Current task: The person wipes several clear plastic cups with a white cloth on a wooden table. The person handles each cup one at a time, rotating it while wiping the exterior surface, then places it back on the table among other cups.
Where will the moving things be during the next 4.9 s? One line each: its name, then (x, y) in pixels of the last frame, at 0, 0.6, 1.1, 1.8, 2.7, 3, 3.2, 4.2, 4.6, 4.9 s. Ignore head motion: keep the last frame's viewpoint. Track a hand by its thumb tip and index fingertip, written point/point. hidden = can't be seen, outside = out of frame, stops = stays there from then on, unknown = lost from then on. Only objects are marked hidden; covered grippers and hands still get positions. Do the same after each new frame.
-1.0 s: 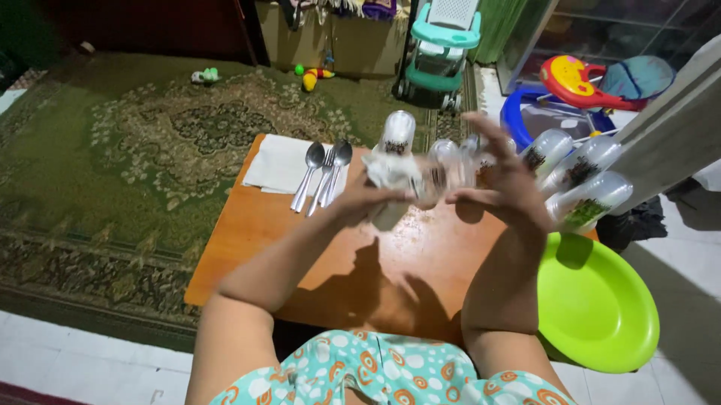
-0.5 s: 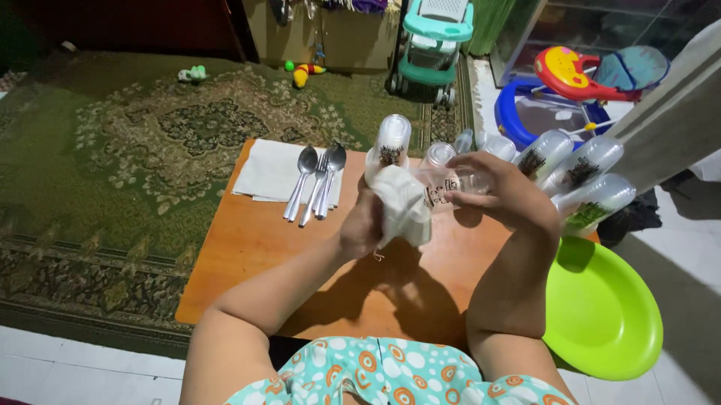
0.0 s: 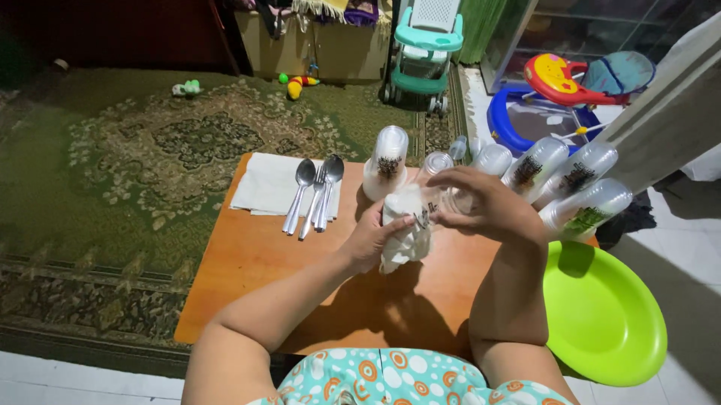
clear plastic cup with black lettering: (437, 207) (434, 213) (430, 213) (424, 209) stops
left hand: (416, 220)/(411, 204) (414, 218)/(407, 208) (416, 226)/(408, 211) (402, 213)/(401, 204) (407, 224)/(401, 208) (407, 229)/(402, 209) (408, 224)/(403, 209) (408, 229)/(403, 211) stops

